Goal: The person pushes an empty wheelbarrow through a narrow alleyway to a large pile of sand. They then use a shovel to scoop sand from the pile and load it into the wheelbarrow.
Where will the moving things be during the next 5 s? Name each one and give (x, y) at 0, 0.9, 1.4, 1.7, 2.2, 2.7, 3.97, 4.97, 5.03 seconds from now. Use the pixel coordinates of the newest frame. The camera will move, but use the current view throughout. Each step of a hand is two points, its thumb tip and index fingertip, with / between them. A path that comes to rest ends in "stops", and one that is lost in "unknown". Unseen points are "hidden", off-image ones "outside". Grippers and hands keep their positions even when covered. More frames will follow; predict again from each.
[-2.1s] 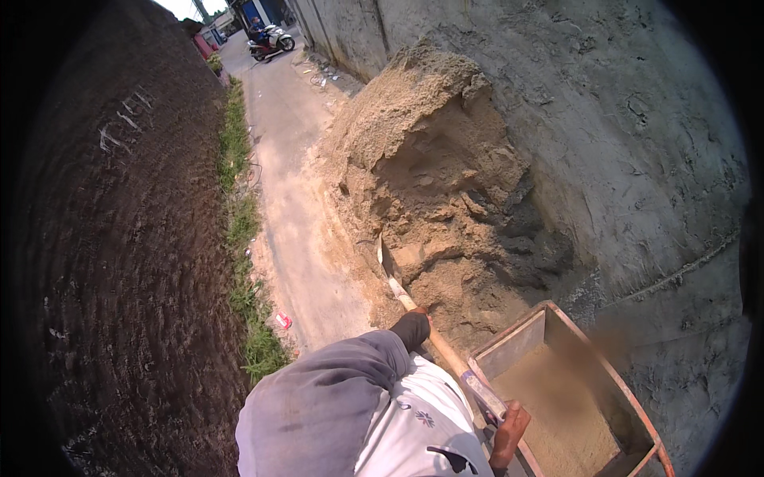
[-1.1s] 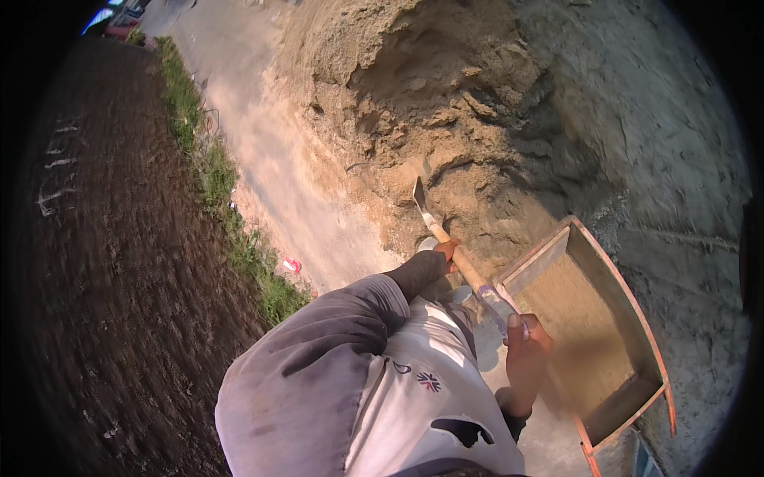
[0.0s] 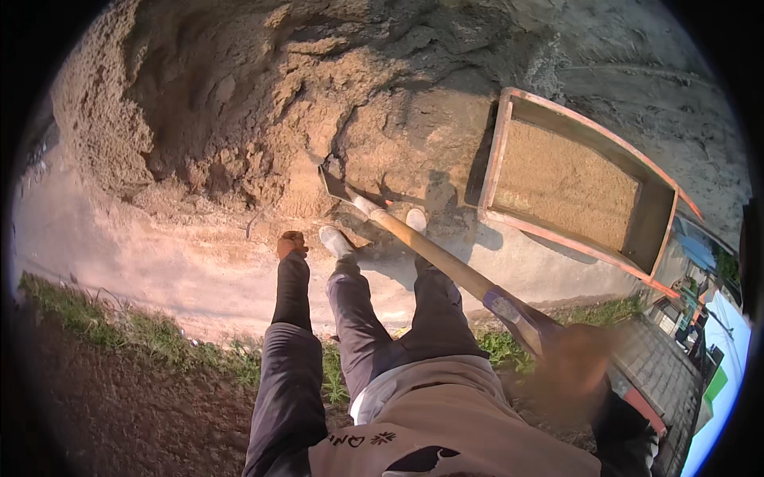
shovel with wooden shaft and purple grip: (412, 238) (368, 229) (360, 247) (363, 246) (363, 231) (368, 235) (375, 331) (366, 354) (367, 356)
thin gray flexible strip: (251, 224) (248, 220) (252, 237) (252, 237) (234, 206) (198, 228) outside hidden hidden
left hand: (301, 229)/(299, 229) (293, 208)/(291, 204) (293, 297)/(290, 296) (294, 277)/(294, 277) (283, 199)/(282, 197) (266, 201)/(265, 209) (190, 388)/(164, 362) (311, 301)/(317, 286) (339, 293)/(349, 282)
right hand: (550, 366)/(555, 346) (517, 378)/(521, 366) (516, 375)/(526, 366) (519, 378)/(528, 368) (533, 383)/(535, 369) (518, 375)/(529, 355) (498, 328)/(503, 320) (459, 360)/(480, 359) (452, 362)/(472, 362)

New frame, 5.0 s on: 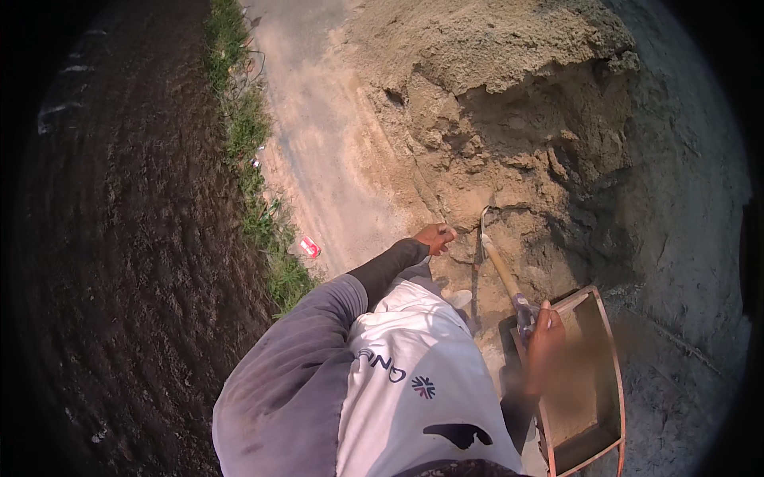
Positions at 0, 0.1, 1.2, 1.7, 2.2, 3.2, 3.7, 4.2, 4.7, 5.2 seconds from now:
shovel with wooden shaft and purple grip: (501, 268) (498, 270) (524, 317) (548, 291) (568, 259) (512, 263) (489, 256) (479, 263) (461, 293) (507, 345)
left hand: (456, 234)/(454, 236) (477, 248)/(469, 255) (522, 308)/(516, 317) (540, 284)/(539, 288) (551, 258)/(549, 263) (489, 279)/(487, 281) (494, 237)/(492, 238) (477, 252)/(476, 253) (472, 296)/(470, 292) (507, 365)/(514, 358)
right hand: (549, 302)/(542, 322) (539, 306)/(531, 325) (512, 369)/(511, 369) (556, 336)/(547, 340) (568, 289)/(563, 295) (495, 329)/(505, 331) (465, 343)/(456, 337) (448, 360)/(441, 356) (394, 388)/(384, 379) (389, 358)/(403, 358)

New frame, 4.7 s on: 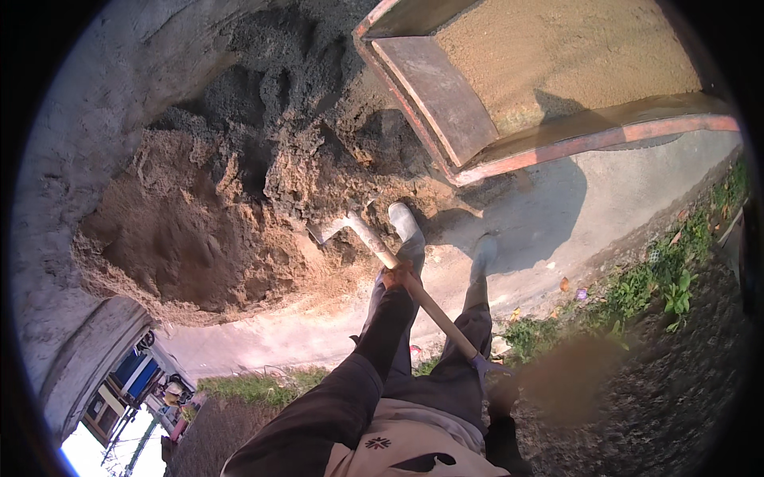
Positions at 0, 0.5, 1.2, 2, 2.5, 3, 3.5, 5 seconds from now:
shovel with wooden shaft and purple grip: (406, 280) (492, 188) (407, 278) (344, 275) (339, 243) (380, 248) (419, 301) (429, 320)
left hand: (410, 261)/(406, 264) (516, 221)/(504, 202) (401, 255)/(404, 254) (361, 247)/(361, 251) (344, 222)/(346, 223) (373, 230)/(374, 229) (419, 282)/(418, 284) (428, 293)/(429, 296)
right hand: (520, 375)/(505, 382) (495, 353)/(494, 344) (554, 351)/(540, 359) (432, 382)/(409, 391) (444, 304)/(424, 320) (497, 294)/(487, 308) (530, 383)/(513, 390) (556, 415)/(544, 406)

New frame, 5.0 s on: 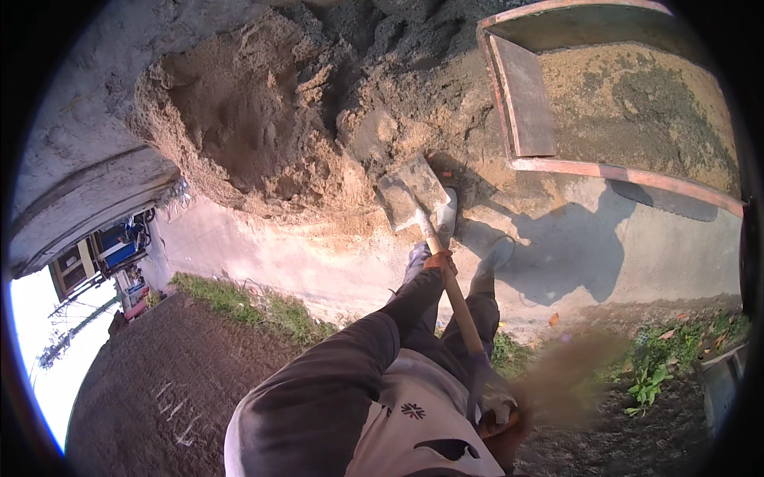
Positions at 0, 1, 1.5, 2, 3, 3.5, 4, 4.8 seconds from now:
shovel with wooden shaft and purple grip: (444, 265) (429, 201) (441, 225) (470, 227) (466, 242) (439, 251) (436, 227) (480, 244)
left hand: (449, 250)/(449, 253) (426, 190)/(428, 191) (442, 217)/(442, 222) (482, 225)/(475, 217) (474, 226)/(473, 233) (441, 243)/(444, 244) (427, 215)/(428, 218) (492, 244)/(486, 239)
right hand: (518, 405)/(509, 393) (506, 279)/(494, 286) (527, 322)/(516, 328) (502, 371)/(485, 372) (542, 390)/(528, 386) (520, 345)/(514, 351) (532, 260)/(526, 272) (511, 380)/(498, 379)

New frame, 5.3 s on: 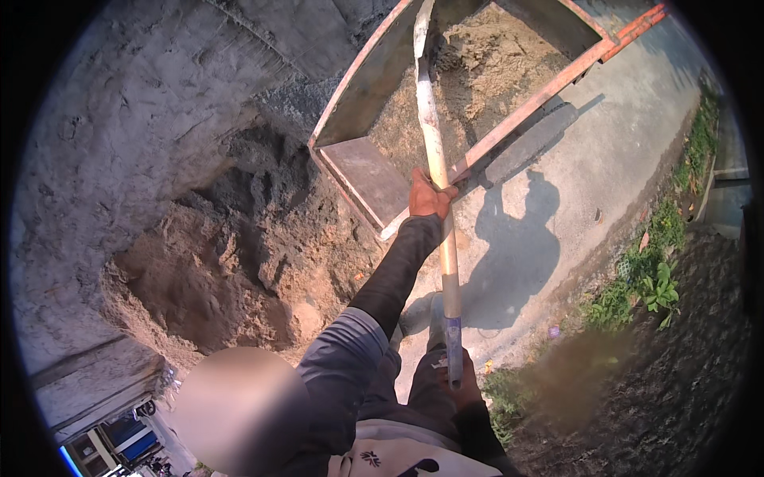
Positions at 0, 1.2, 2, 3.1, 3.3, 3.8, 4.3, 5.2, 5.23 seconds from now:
shovel with wooden shaft and purple grip: (439, 185) (356, 337) (378, 330) (422, 161) (393, 246) (407, 338) (376, 302) (353, 343) (352, 340)
left hand: (452, 190)/(430, 177) (360, 325)/(361, 325) (378, 325)/(377, 327) (436, 154)/(411, 145) (410, 247)/(399, 238) (414, 329)/(413, 334) (383, 293)/(385, 295) (359, 335)/(358, 340) (360, 332)/(359, 337)
right hand: (447, 365)/(448, 355) (425, 386)/(431, 395) (483, 330)/(484, 344) (467, 339)/(455, 346) (497, 370)/(482, 381) (545, 403)/(537, 410) (466, 298)/(464, 313) (485, 390)/(475, 399) (487, 390)/(476, 400)

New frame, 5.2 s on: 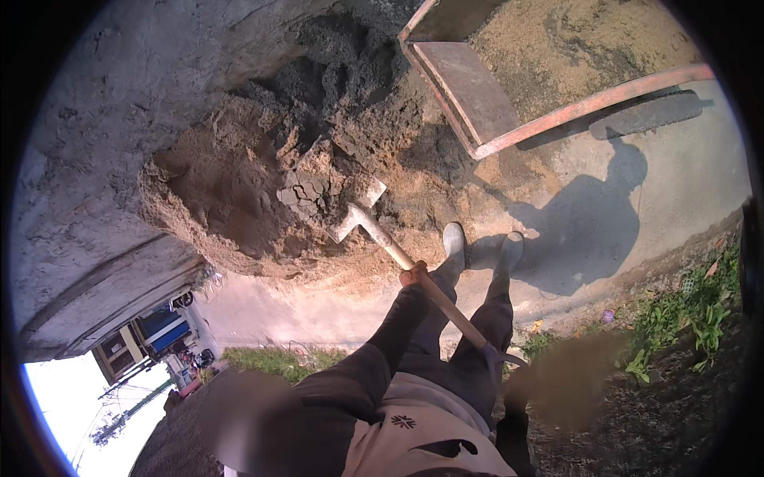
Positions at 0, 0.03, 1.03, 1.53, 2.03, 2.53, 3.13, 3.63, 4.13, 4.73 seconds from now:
shovel with wooden shaft and purple grip: (414, 271) (415, 267) (432, 248) (509, 269) (441, 207) (459, 224) (446, 283) (597, 86) (445, 256) (555, 279)
left hand: (422, 262)/(420, 267) (424, 259)/(422, 265) (440, 231)/(440, 232) (517, 262)/(513, 267) (439, 192)/(440, 193) (454, 214)/(453, 217) (454, 266)/(453, 268) (605, 103)/(573, 73) (457, 235)/(455, 238) (565, 274)/(562, 278)
right hand: (537, 362)/(524, 368) (539, 362)/(525, 368) (555, 358)/(538, 368) (604, 399)/(596, 399) (521, 260)/(511, 271) (558, 273)/(550, 286) (536, 394)/(518, 398) (553, 344)/(546, 333) (575, 376)/(553, 379) (636, 390)/(635, 393)

